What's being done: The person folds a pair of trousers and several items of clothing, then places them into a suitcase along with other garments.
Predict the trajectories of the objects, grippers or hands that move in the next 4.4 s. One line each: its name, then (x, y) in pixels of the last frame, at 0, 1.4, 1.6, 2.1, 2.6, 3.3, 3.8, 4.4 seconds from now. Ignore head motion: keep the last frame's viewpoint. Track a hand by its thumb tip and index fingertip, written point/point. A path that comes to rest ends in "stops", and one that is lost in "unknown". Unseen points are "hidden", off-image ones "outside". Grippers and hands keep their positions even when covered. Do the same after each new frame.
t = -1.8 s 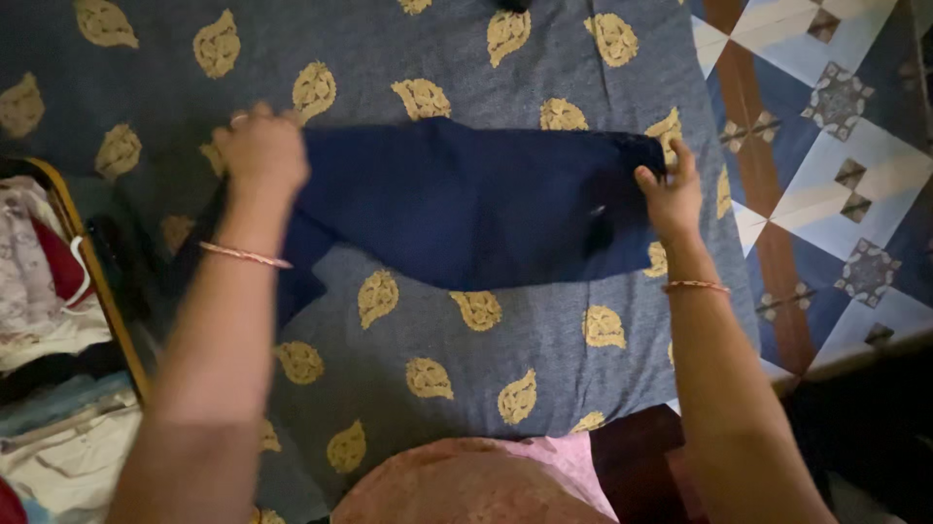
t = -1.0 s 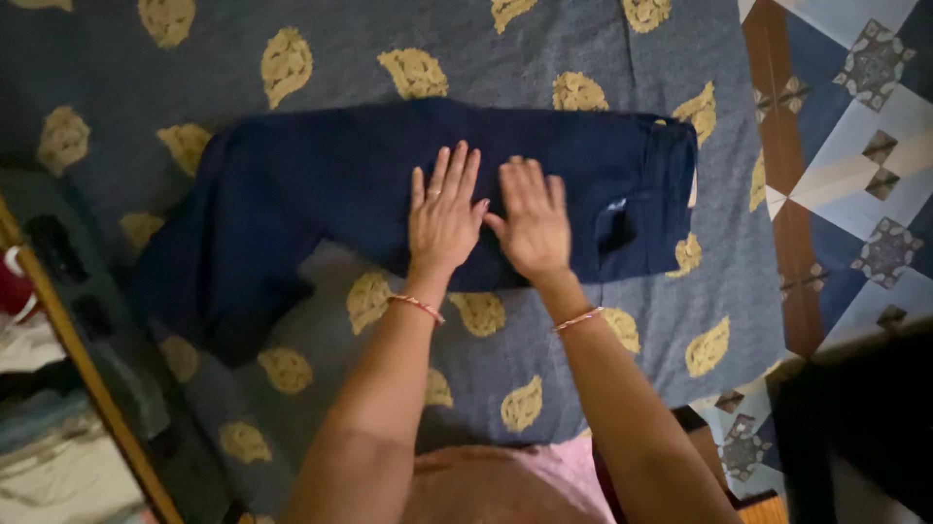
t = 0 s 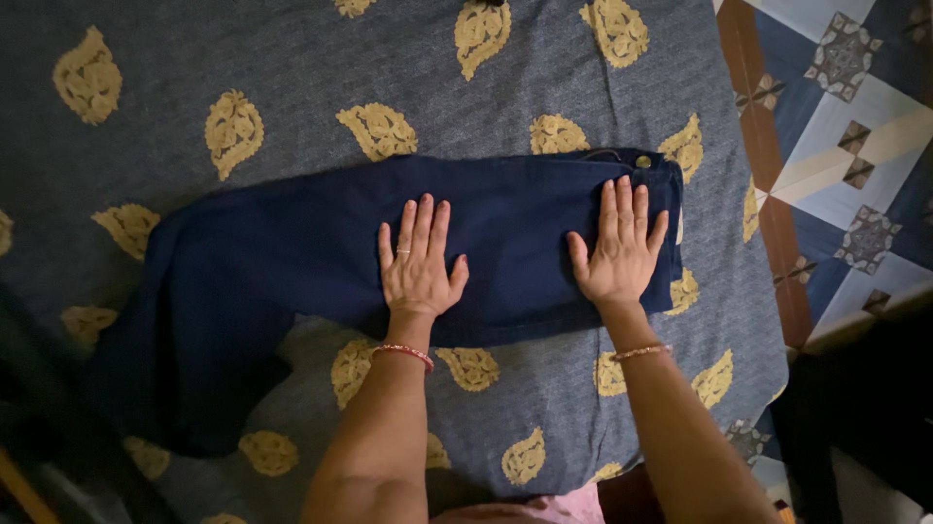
navy blue trousers: (386, 245) (386, 245) (386, 245) (386, 245) (404, 249) (431, 268) (414, 285) (374, 333)
left hand: (462, 257)/(442, 201) (461, 262)/(441, 210) (463, 262)/(443, 210) (463, 261)/(445, 208) (453, 306)/(392, 328) (550, 336)/(501, 327) (335, 369)/(311, 359) (159, 430)/(135, 410)
right hand: (572, 230)/(614, 182) (574, 235)/(608, 187) (575, 235)/(609, 188) (575, 233)/(603, 187) (571, 218)/(588, 155) (678, 216)/(683, 177) (555, 236)/(554, 186) (320, 282)/(285, 269)

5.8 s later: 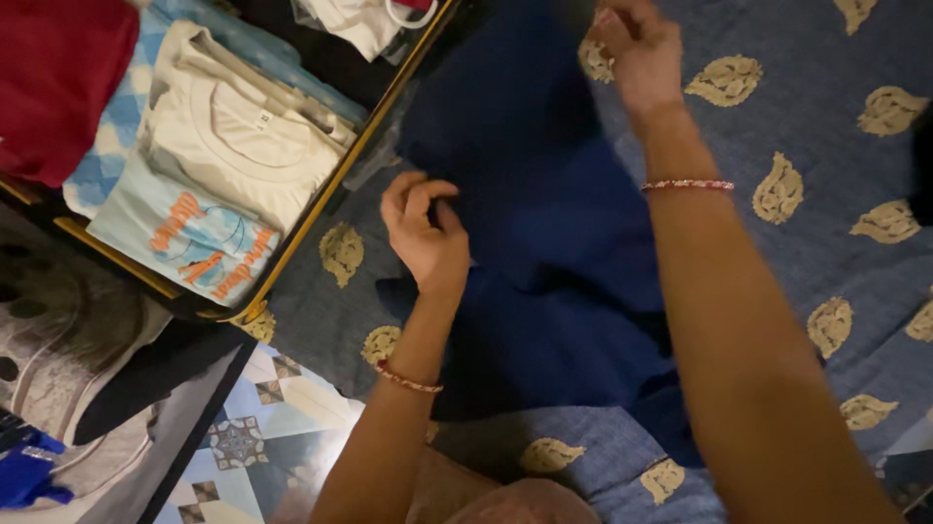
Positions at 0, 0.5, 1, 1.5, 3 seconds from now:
navy blue trousers: (583, 291) (579, 290) (591, 304) (585, 305) (649, 296)
left hand: (444, 206)/(450, 185) (433, 178)/(378, 173) (432, 189)/(401, 184) (441, 230)/(411, 207) (542, 55)/(547, 30)
right hand: (598, 30)/(595, 17) (576, 154)/(601, 124) (546, 166)/(576, 95) (593, 135)/(614, 103) (738, 296)/(755, 291)

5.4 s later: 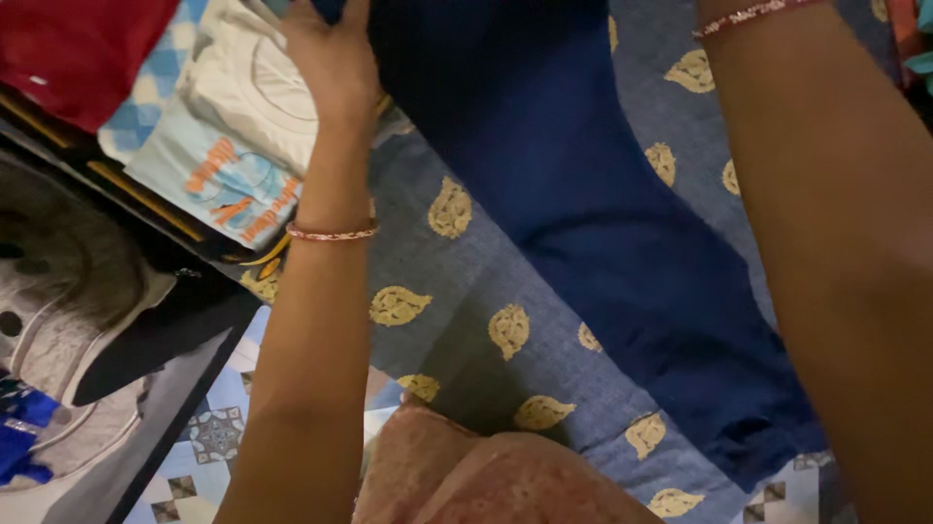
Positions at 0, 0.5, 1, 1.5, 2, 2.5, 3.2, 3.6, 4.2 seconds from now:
navy blue trousers: (576, 204) (577, 191) (614, 208) (633, 239) (657, 257) (730, 319) (725, 317) (716, 307) (721, 278)
left hand: outside/(348, 7) (390, 1)/outside outside outside (479, 59)/(518, 31) (679, 314)/(704, 292) (574, 199)/(555, 153) (542, 172)/(535, 153) (622, 206)/(619, 164)

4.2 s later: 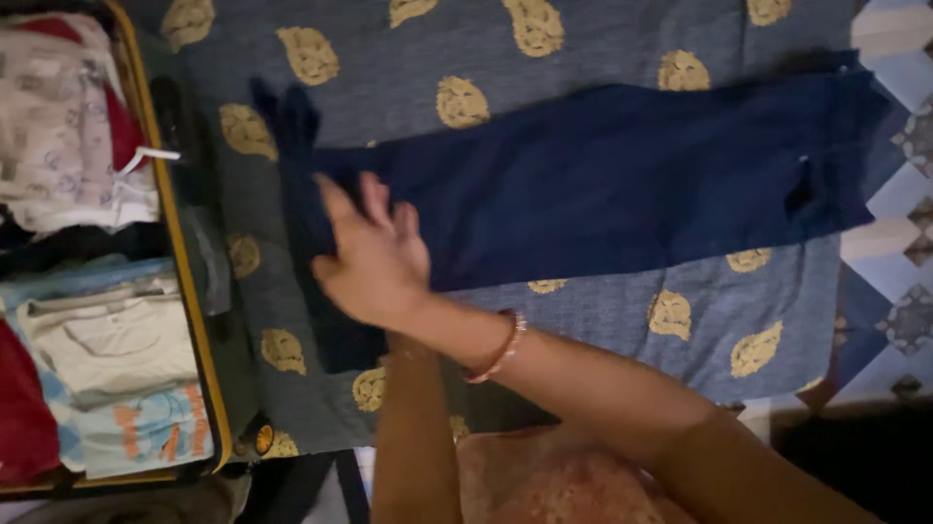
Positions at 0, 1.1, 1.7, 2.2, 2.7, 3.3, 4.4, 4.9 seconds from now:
navy blue trousers: (547, 196) (603, 183) (723, 166) (710, 169) (784, 168) (779, 160) (919, 157) outside
left hand: (426, 212)/(396, 182) (390, 249)/(366, 210) (693, 221)/(684, 182) (573, 210)/(531, 185) (755, 216)/(714, 133) (765, 180)/(775, 129) outside outside
right hand: (320, 262)/(323, 171) (500, 202)/(519, 160) (696, 163)/(699, 129) (730, 167)/(744, 136) (794, 130)/(703, 139) (851, 153)/(869, 126) (925, 142)/(843, 127) outside/(904, 222)

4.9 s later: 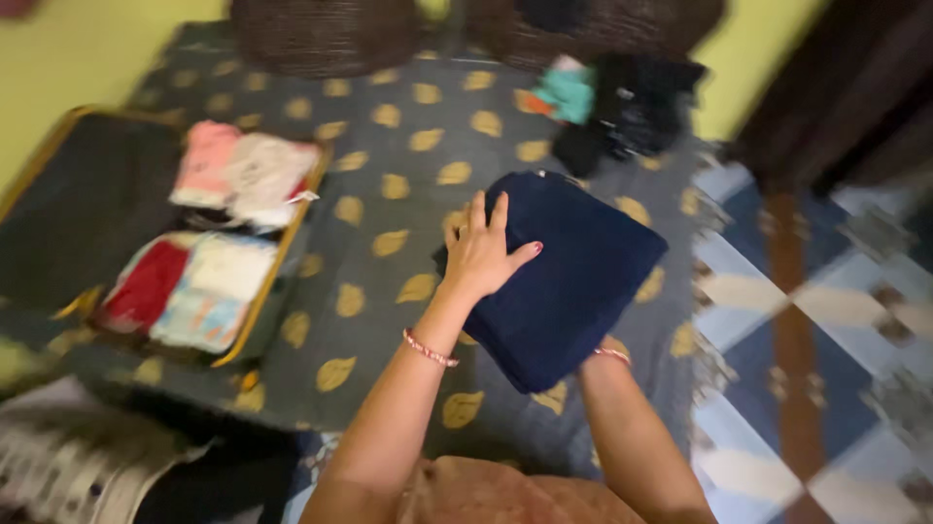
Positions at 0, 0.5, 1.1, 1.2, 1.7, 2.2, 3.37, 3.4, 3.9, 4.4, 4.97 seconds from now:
navy blue trousers: (561, 277) (434, 329) (287, 329) (265, 321) (186, 312) (202, 330) (211, 337) (208, 338) (178, 351) (190, 350) (225, 292)
left hand: (538, 247)/(502, 194) (311, 322)/(332, 314) (124, 380)/(142, 375) (108, 381)/(125, 369) (77, 352)/(72, 356) (110, 362)/(90, 367) (133, 318)/(90, 319) (135, 320)/(92, 318) (151, 353)/(107, 331) (166, 355)/(124, 329) (188, 277)/(155, 235)
right hand: (578, 266)/(548, 251) (419, 298)/(387, 305) (230, 299)/(253, 300) (195, 292)/(216, 287) (118, 266)/(120, 257) (159, 282)/(157, 268) (114, 323)/(90, 307) (115, 326)/(87, 308) (177, 304)/(111, 330) (180, 317)/(131, 328) (206, 268)/(183, 231)

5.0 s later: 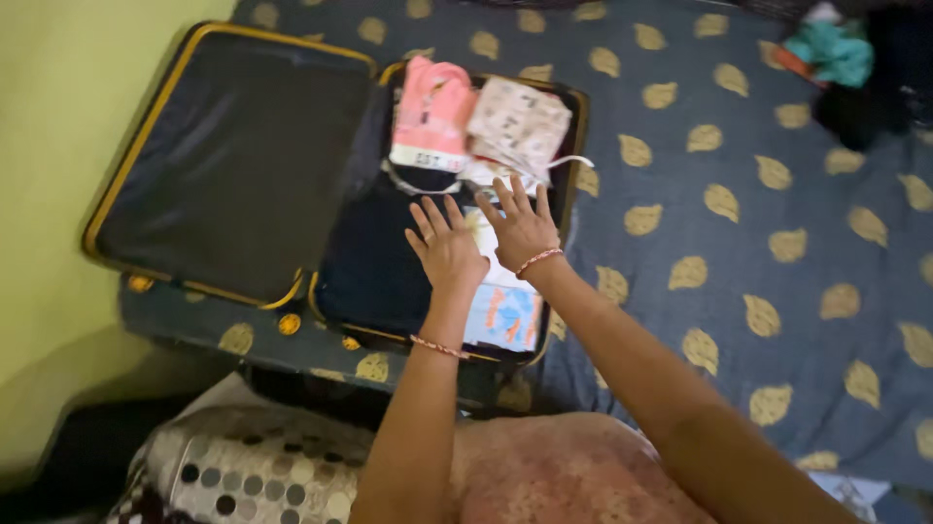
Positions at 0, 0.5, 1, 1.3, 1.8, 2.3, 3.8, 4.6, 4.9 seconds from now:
left hand: (480, 258)/(445, 200) (691, 304)/(707, 248) (883, 431)/(923, 391) outside outside outside outside outside outside
right hand: (501, 249)/(480, 199) (703, 308)/(733, 265) (884, 449)/outside outside outside outside outside outside outside

